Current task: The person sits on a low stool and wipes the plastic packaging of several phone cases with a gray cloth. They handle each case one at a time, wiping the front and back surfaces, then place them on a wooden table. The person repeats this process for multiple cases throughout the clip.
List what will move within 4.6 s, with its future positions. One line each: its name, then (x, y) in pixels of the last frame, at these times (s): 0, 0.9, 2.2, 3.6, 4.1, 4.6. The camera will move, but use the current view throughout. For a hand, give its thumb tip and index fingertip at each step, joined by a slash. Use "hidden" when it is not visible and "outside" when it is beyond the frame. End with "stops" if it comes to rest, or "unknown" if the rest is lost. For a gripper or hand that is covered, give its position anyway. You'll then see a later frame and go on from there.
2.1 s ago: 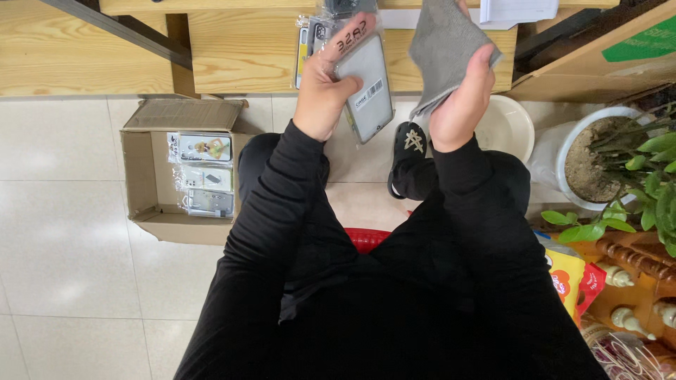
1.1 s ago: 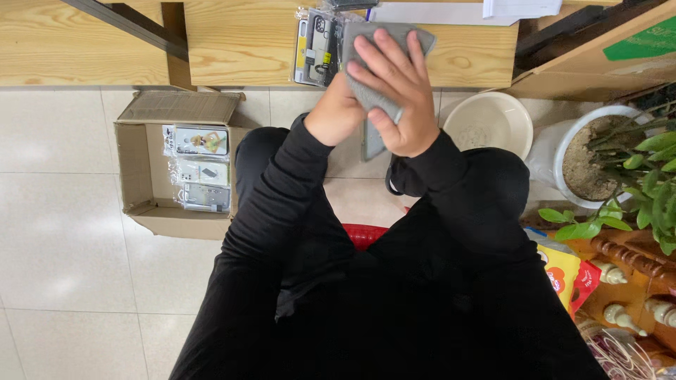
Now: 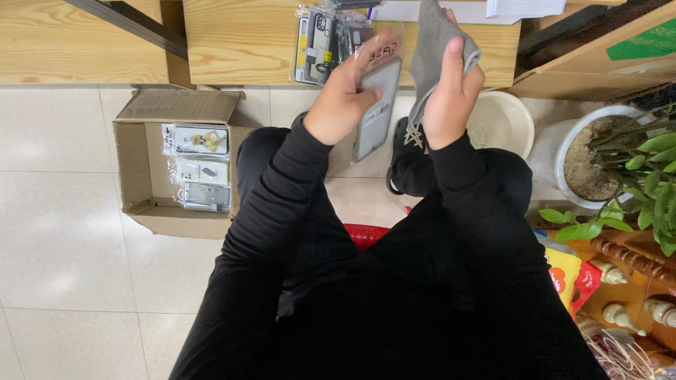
gray cleaning cloth: (435, 55) (419, 68) (402, 58) (420, 54) (420, 78) (422, 57)
translucent phone case in plastic packaging: (376, 102) (393, 104) (379, 123) (382, 118) (364, 81) (365, 67)
left hand: (376, 98)/(388, 40) (388, 104)/(406, 43) (375, 106)/(383, 35) (374, 114)/(393, 39) (353, 59)/(329, 2) (377, 70)/(370, 16)
right hand: (455, 50)/(447, 20) (460, 38)/(427, 26) (420, 93)/(388, 67) (424, 54)/(405, 47) (438, 39)/(418, 39) (468, 40)/(424, 21)

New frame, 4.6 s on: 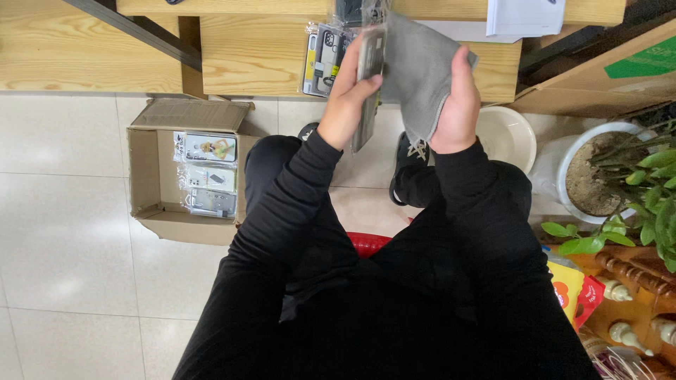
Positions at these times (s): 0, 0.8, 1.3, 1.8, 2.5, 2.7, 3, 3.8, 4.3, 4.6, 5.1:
gray cleaning cloth: (423, 72) (395, 48) (376, 87) (415, 77) (466, 30) (451, 25) (431, 40) (399, 33) (426, 39) (385, 44) (387, 49)
translucent phone case in plastic packaging: (369, 80) (389, 26) (342, 4) outside outside stops
left hand: (380, 83)/(375, 33) (370, 4)/(378, 6) outside outside (438, 90)/(447, 51) (429, 67)/(438, 54) (392, 26)/(397, 29) outside outside outside (326, 13)/outside
right hand: (465, 57)/(424, 39) (363, 103)/(357, 61) (380, 105)/(381, 106) (434, 61)/(444, 94) (494, 17)/(468, 8) (485, 21)/(460, 14) (452, 35)/(445, 30) (471, 41)/(467, 33) (529, 15)/(496, 4) (481, 30)/(428, 30) (472, 24)/outside

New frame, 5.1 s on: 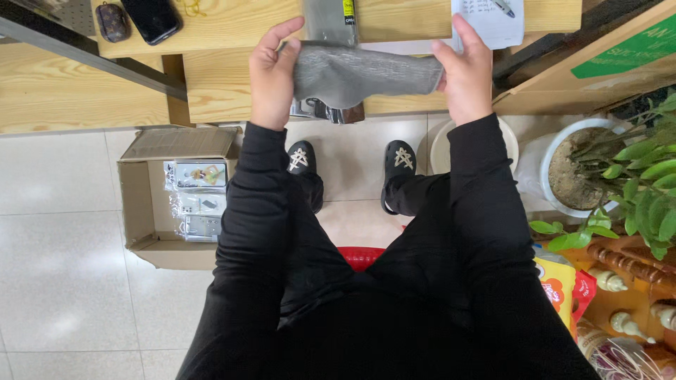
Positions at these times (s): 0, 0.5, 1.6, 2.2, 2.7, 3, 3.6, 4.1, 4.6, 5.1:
gray cleaning cloth: (361, 73) (351, 70) (365, 94) (362, 92) (358, 91) (373, 82) (364, 96) (361, 96) (359, 91) (369, 112)
left hand: (300, 46)/(298, 18) (285, 48)/(287, 58) (377, 102)/(346, 92) (363, 84)/(351, 68) (356, 78)/(350, 62) (345, 76)/(345, 58) (358, 86)/(344, 82) (344, 91)/(337, 88) (340, 94)/(339, 74) (382, 88)/(368, 92)
right hand: (438, 45)/(457, 21) (420, 62)/(418, 49) (391, 91)/(395, 91) (388, 95)/(386, 91) (374, 106)/(390, 83) (400, 78)/(404, 62) (397, 82)/(402, 78) (390, 97)/(388, 83) (391, 84)/(393, 81) (377, 92)/(388, 80)

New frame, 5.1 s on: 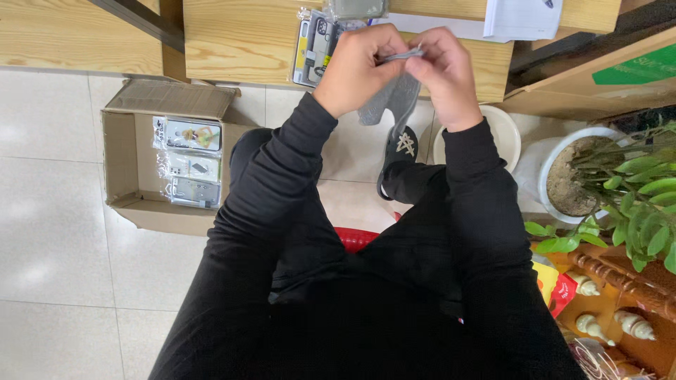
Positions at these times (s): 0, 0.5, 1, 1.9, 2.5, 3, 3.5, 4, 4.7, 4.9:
gray cleaning cloth: (393, 90) (381, 62) (370, 35) (403, 27) (414, 42) (402, 54) (405, 53) (396, 71) (402, 73) (403, 85)
left hand: (411, 64)/(397, 67) (375, 19)/(365, 20) outside outside (394, 42)/(388, 43) (416, 58)/(409, 54) (407, 63)/(399, 48) (393, 63)/(394, 54) (364, 65)/(386, 43) (404, 83)/(389, 79)
right hand: (404, 68)/(418, 57) (402, 76)/(417, 86) (435, 69)/(438, 73) (505, 24)/(517, 22) (440, 44)/(446, 39) (412, 62)/(417, 42) (414, 70)/(414, 41) (407, 80)/(421, 59) (424, 60)/(437, 40) (410, 71)/(422, 42)

